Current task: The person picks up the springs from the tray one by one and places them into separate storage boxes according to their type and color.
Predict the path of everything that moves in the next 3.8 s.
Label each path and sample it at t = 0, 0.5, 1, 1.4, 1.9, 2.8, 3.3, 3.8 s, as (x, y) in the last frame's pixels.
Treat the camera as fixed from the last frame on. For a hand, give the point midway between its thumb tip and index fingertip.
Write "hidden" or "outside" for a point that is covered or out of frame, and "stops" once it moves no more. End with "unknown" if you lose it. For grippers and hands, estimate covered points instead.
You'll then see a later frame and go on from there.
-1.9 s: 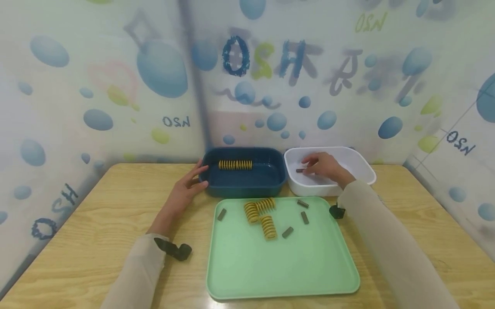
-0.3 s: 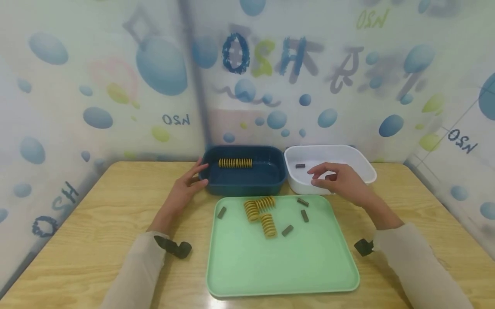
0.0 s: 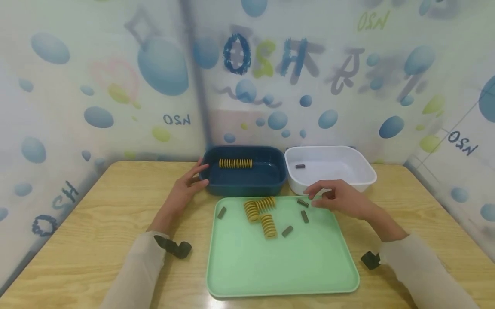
right hand: (305, 199) (302, 214) (300, 216) (300, 215) (300, 218) stops

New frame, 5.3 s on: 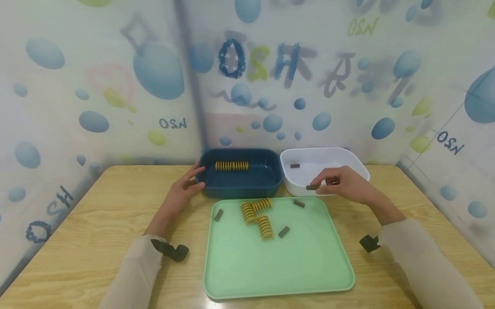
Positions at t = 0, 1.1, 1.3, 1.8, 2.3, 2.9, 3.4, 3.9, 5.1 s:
small brown spring: (312, 187) (309, 169) (309, 167) (308, 169) (307, 171) (307, 170) (306, 165) stops
right hand: (311, 190) (307, 172) (307, 170) (306, 171) (306, 172) (306, 172) (306, 166) (308, 164) (285, 212)

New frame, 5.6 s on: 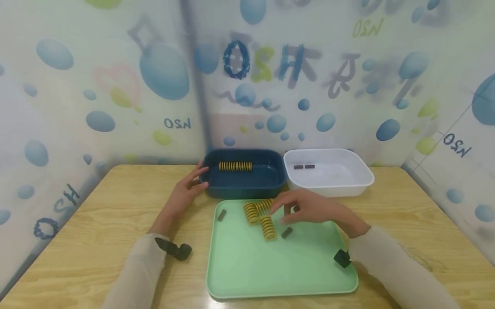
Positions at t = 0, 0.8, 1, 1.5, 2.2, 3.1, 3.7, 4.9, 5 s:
large yellow spring: (268, 227) (270, 227) (270, 227) (273, 228) (272, 228) (272, 229) (269, 215) (236, 179) (235, 178)
right hand: (271, 219) (265, 224) (266, 224) (270, 226) (269, 229) (269, 231) (266, 217) (232, 179) (231, 179)

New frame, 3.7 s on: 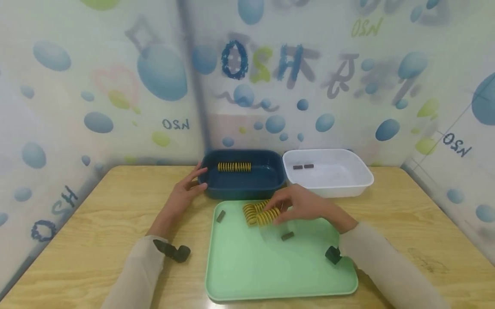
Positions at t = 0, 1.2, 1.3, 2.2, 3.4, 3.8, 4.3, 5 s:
large yellow spring: (268, 216) (235, 179) (234, 179) (224, 174) (226, 177) (226, 176) stops
right hand: (265, 219) (231, 180) (230, 180) (220, 175) (222, 178) (222, 175) (225, 169) (238, 166)

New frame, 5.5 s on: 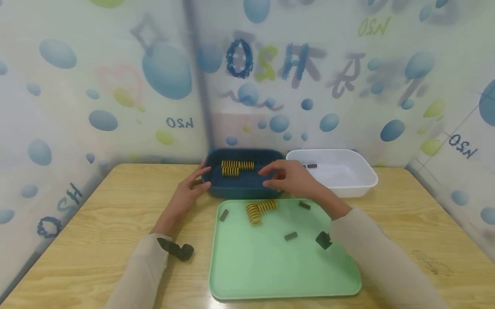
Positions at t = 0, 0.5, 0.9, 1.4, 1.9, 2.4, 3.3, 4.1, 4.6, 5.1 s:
small brown spring: (291, 236) (291, 236) (291, 236) (291, 236) (291, 236) (291, 236) (291, 236) (296, 228) (302, 218) (309, 204)
right hand: (258, 181) (277, 200) (286, 216) (292, 232) (290, 235) (288, 236) (288, 238) (294, 230) (300, 220) (305, 207)

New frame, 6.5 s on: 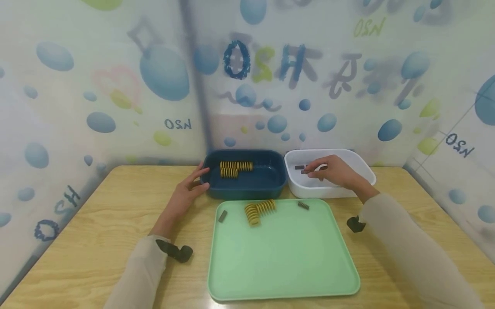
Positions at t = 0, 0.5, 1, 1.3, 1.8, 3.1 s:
right hand: (303, 174) (301, 173) (300, 174) (301, 174) (302, 174) (312, 168)

